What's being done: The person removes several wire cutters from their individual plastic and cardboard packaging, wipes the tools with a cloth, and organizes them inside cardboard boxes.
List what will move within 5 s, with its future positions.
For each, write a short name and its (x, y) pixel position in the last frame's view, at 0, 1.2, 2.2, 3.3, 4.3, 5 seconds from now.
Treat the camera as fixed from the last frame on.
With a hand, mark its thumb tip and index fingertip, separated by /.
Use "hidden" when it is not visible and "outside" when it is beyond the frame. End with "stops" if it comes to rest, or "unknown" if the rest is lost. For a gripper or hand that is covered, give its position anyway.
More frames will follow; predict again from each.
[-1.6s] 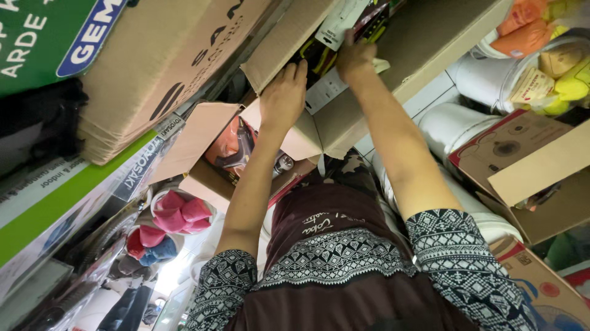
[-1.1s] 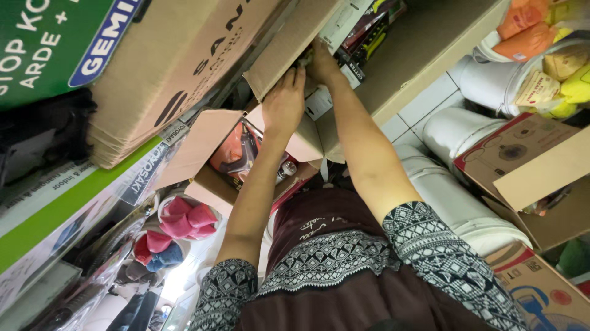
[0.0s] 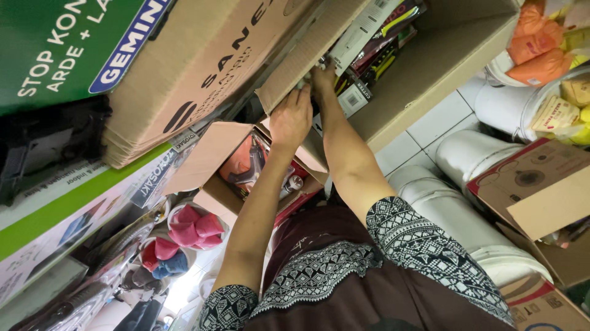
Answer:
pale yellow cloth: hidden hidden (401, 206) outside outside outside
red cutter in yellow-topped blister pack: hidden hidden (395, 146) outside outside outside
left hand: (308, 102)/(306, 85) (302, 104)/(301, 88) (401, 164)/(425, 124) outside outside outside
right hand: (308, 60)/(324, 50) (313, 94)/(310, 79) (424, 185)/(399, 176) outside outside outside

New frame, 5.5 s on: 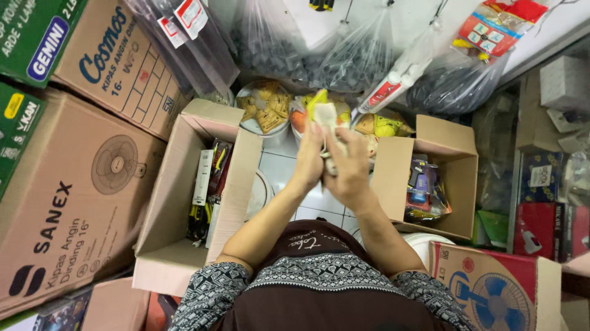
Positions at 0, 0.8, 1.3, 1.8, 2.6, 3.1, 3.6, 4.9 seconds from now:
pale yellow cloth: (326, 124) (338, 165) (367, 154) (337, 126) (366, 136) (366, 133) (370, 129) (334, 143)
red cutter in yellow-topped blister pack: (318, 133) (300, 121) (295, 118) (323, 165) (326, 163) (322, 163) (332, 149) (322, 129)
left hand: (311, 126)/(322, 114) (280, 114)/(295, 87) (268, 110)/(304, 92) (316, 134)/(335, 141) (317, 129)/(346, 149) (323, 131)/(346, 154) (321, 139)/(349, 149) (318, 121)/(322, 96)
right hand: (327, 162)/(328, 132) (331, 161)/(329, 147) (374, 161)/(382, 143) (341, 132)/(341, 120) (349, 126)/(350, 116) (346, 128)/(352, 119) (360, 112)/(364, 105) (325, 151)/(327, 129)

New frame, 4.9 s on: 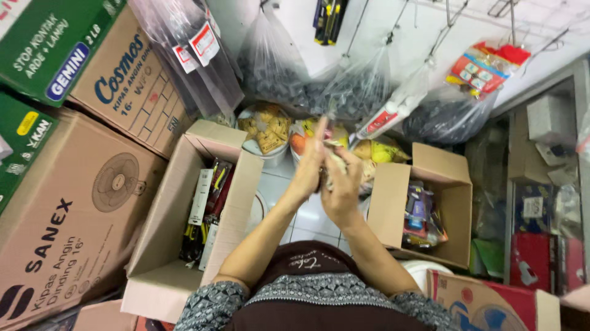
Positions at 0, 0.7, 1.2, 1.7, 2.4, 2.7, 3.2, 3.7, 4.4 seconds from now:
pale yellow cloth: (334, 165) (348, 182) (326, 200) (329, 166) (339, 169) (340, 148) (345, 92) (348, 67) (340, 51)
red cutter in yellow-topped blister pack: (322, 152) (307, 133) (297, 120) (298, 127) (310, 125) (318, 101) (343, 35) (344, 18) outside
left hand: (318, 144)/(322, 119) (311, 129)/(316, 116) (311, 121)/(316, 112) (301, 128)/(323, 126) (330, 124)/(300, 110) (337, 108)/(304, 90) (346, 43)/(326, 8) (346, 18)/outside outside
right hand: (325, 173)/(327, 152) (348, 174)/(350, 161) (326, 195)/(323, 186) (324, 185)/(321, 165) (325, 165)/(329, 150) (327, 147)/(334, 136) (344, 84)/(340, 80) (342, 57)/(339, 54) (339, 31)/(337, 33)

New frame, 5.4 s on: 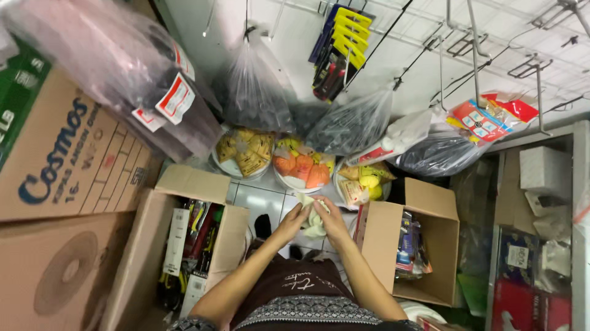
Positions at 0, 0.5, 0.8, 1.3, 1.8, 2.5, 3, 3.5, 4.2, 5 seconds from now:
pale yellow cloth: (313, 215) (274, 289) outside outside outside outside outside (190, 319) outside outside
yellow cutter in yellow-topped blister pack: (194, 294) (194, 294) (194, 294) (194, 294) (194, 294) (194, 294) (194, 294) (194, 294) (151, 330) outside
left hand: (308, 207)/(312, 203) (270, 278)/(266, 259) (253, 328)/(256, 311) outside outside outside outside outside outside outside
right hand: (316, 206)/(311, 202) (266, 315)/(267, 286) outside outside outside outside outside (172, 316)/(169, 308) outside outside

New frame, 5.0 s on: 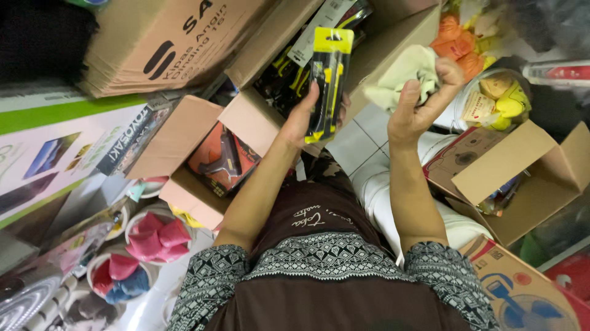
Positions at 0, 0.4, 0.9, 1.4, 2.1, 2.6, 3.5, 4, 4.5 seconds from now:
pale yellow cloth: (404, 80) (353, 84) (422, 116) outside outside outside outside outside outside
yellow cutter in yellow-topped blister pack: (327, 85) (340, 96) (396, 112) (478, 145) (542, 136) (571, 128) outside outside outside
left hand: (310, 82)/(345, 101) (331, 110)/(342, 101) (392, 139)/(402, 117) (525, 141)/(519, 165) outside outside outside outside outside
right hand: (405, 81)/(428, 65) (345, 78)/(350, 70) (440, 97)/(430, 98) outside outside outside outside outside outside

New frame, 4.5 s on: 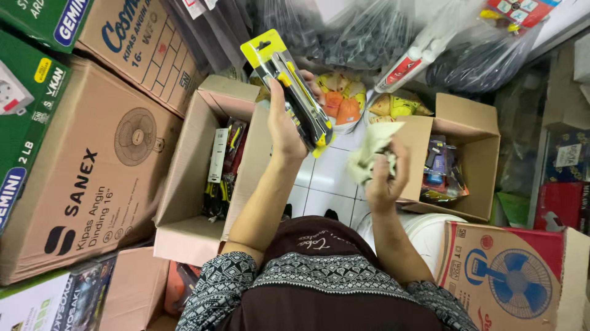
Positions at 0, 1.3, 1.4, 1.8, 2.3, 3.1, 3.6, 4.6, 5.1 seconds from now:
pale yellow cloth: (374, 153) (347, 142) (355, 145) (367, 162) (368, 161) (399, 85) (402, 68) (392, 12) outside
yellow cutter in yellow-topped blister pack: (289, 94) (322, 100) (338, 98) (364, 102) (375, 107) (380, 66) (387, 40) outside outside
left hand: (268, 79)/(307, 74) (320, 99)/(314, 75) (344, 104)/(318, 66) (362, 89)/(363, 77) (379, 87)/(375, 58) (359, 27)/(364, 16) (377, 8)/outside outside outside
right hand: (381, 155)/(384, 139) (335, 161)/(351, 131) (354, 154)/(364, 129) (401, 142)/(383, 133) (399, 137)/(356, 127) (396, 111)/(389, 90) (408, 75)/(390, 59) outside outside

